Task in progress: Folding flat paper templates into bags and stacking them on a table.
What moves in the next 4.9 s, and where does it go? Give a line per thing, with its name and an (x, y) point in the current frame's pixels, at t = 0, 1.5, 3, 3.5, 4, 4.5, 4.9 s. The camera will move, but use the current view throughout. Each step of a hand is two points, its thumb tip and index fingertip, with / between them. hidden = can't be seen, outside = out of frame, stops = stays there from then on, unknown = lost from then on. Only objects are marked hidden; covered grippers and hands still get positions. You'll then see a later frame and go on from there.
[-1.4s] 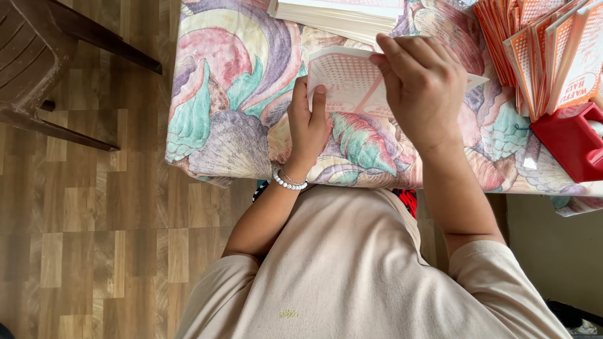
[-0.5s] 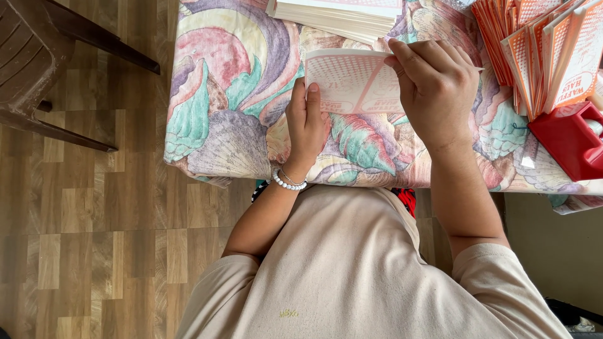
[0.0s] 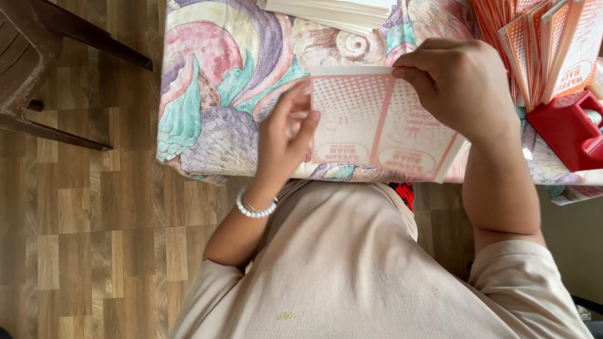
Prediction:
orange-printed Waffle Haus paper bag template: (383, 122) (368, 118) stops
left hand: (317, 111)/(313, 88) (318, 72)/(333, 69) (291, 70)/(304, 65) (331, 86)/(348, 62) (336, 85)/(354, 69) (337, 90)/(353, 71) (345, 91)/(371, 70)
right hand: (402, 61)/(395, 69) (394, 74)/(379, 73) (383, 80)/(343, 71) (384, 82)/(364, 72) (387, 77)/(381, 71) (383, 77)/(391, 78) (407, 76)/(404, 76)

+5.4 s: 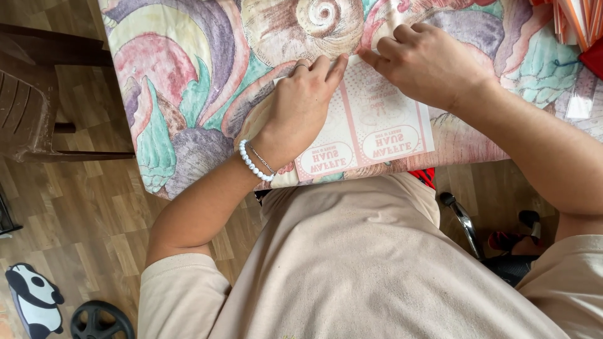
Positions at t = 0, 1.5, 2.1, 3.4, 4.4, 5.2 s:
orange-printed Waffle Haus paper bag template: (351, 115) (351, 115) (351, 113) (322, 102) (319, 127) (316, 124)
left hand: (316, 88)/(343, 56) (333, 83)/(359, 49) (364, 69)/(362, 40) (256, 114)/(271, 133) (254, 123)/(245, 99) (241, 88)/(238, 68)
right hand: (393, 59)/(363, 51) (396, 56)/(395, 41) (469, 51)/(443, 24) (373, 70)/outside (256, 79)/(260, 78) (250, 80)/(253, 82)

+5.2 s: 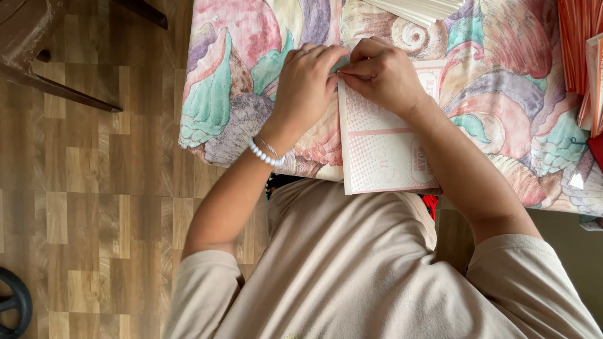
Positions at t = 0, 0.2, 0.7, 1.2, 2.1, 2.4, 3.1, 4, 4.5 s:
left hand: (332, 75)/(343, 56) (331, 66)/(341, 63) (333, 66)/(349, 62) (338, 73)/(356, 65) (342, 91)/(356, 69) (344, 93)/(349, 80) (345, 94)/(363, 68) (362, 91)/(377, 67) (364, 93)/(383, 66)
right hand: (341, 72)/(343, 74) (342, 73)/(342, 72) (386, 65)/(373, 68) (376, 72)/(382, 80) (386, 69)/(399, 82) (390, 70)/(383, 70) (410, 67)/(419, 77) (427, 71)/(424, 87) (402, 70)/(408, 74)

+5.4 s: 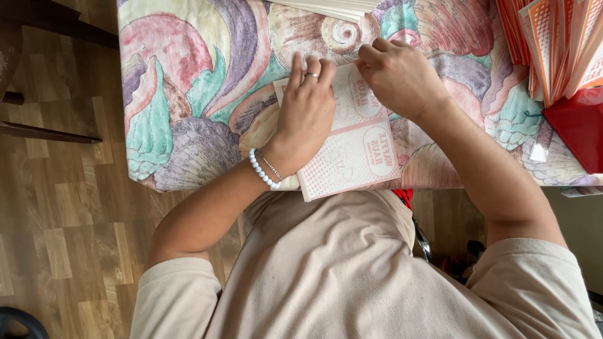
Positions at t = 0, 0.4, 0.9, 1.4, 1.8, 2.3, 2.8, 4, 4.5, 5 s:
orange-printed Waffle Haus paper bag template: (339, 130) (340, 132) (341, 132) (339, 131) (338, 132) (360, 136) (372, 112) (371, 183) (363, 191) (381, 180)
left hand: (324, 96)/(320, 88) (329, 97)/(342, 64) (326, 94)/(340, 65) (324, 93)/(339, 64) (321, 84)/(335, 60) (362, 93)/(353, 78) (307, 115)/(319, 99) (297, 140)/(307, 145) (365, 152)/(394, 115) (340, 173)/(339, 153)
right hand: (365, 63)/(372, 71) (366, 60)/(380, 74) (363, 63)/(373, 69) (387, 57)/(365, 62) (429, 73)/(405, 39) (369, 121)/(380, 88) (378, 108)/(396, 99) (449, 160)/(446, 161) (349, 173)/(358, 86) (395, 153)/(423, 109)

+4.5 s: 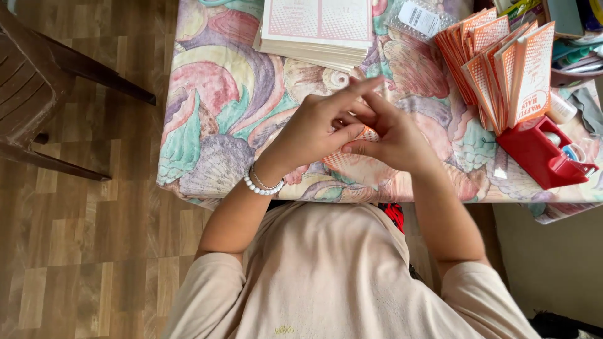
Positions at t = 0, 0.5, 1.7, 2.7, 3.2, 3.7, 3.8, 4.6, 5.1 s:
orange-printed Waffle Haus paper bag template: (360, 158) (373, 157) (338, 180) (354, 164) (364, 164) (379, 158) (368, 146) (349, 121) (349, 124)
left hand: (360, 124)/(378, 88) (342, 146)/(341, 127) (352, 135)/(366, 106) (329, 140)/(329, 128) (335, 143)/(333, 125) (337, 136)/(340, 130) (330, 122)/(333, 120) (305, 139)/(304, 137) (312, 141)/(318, 119)
right hand: (348, 153)/(353, 83) (383, 141)/(400, 107) (361, 197)/(357, 196) (388, 149)/(399, 129) (405, 137)/(416, 104) (395, 116)/(414, 85) (375, 105)/(404, 70) (324, 144)/(321, 142) (327, 151)/(325, 149)

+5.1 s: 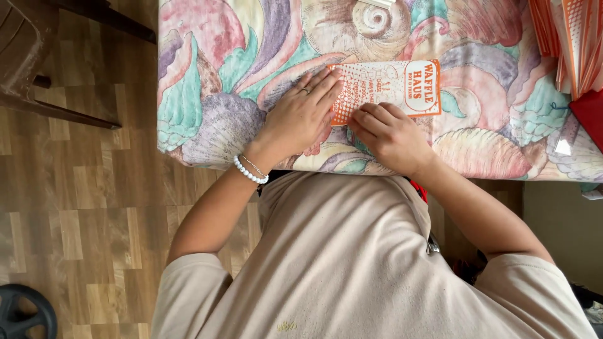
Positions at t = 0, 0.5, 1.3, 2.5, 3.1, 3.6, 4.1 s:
orange-printed Waffle Haus paper bag template: (384, 91) (381, 91) (382, 93) (375, 95) (379, 95) (372, 106) outside
left hand: (335, 110)/(344, 81) (336, 116)/(342, 78) (335, 121)/(337, 80) (335, 123)/(342, 79) (337, 122)/(341, 79) (333, 126)/(360, 88) (323, 98)/(307, 50)
right hand: (353, 127)/(351, 123) (355, 129)/(348, 121) (347, 97)/(342, 72) (387, 119)/(379, 119) (413, 74)/(414, 61) (366, 79)/(370, 69) outside

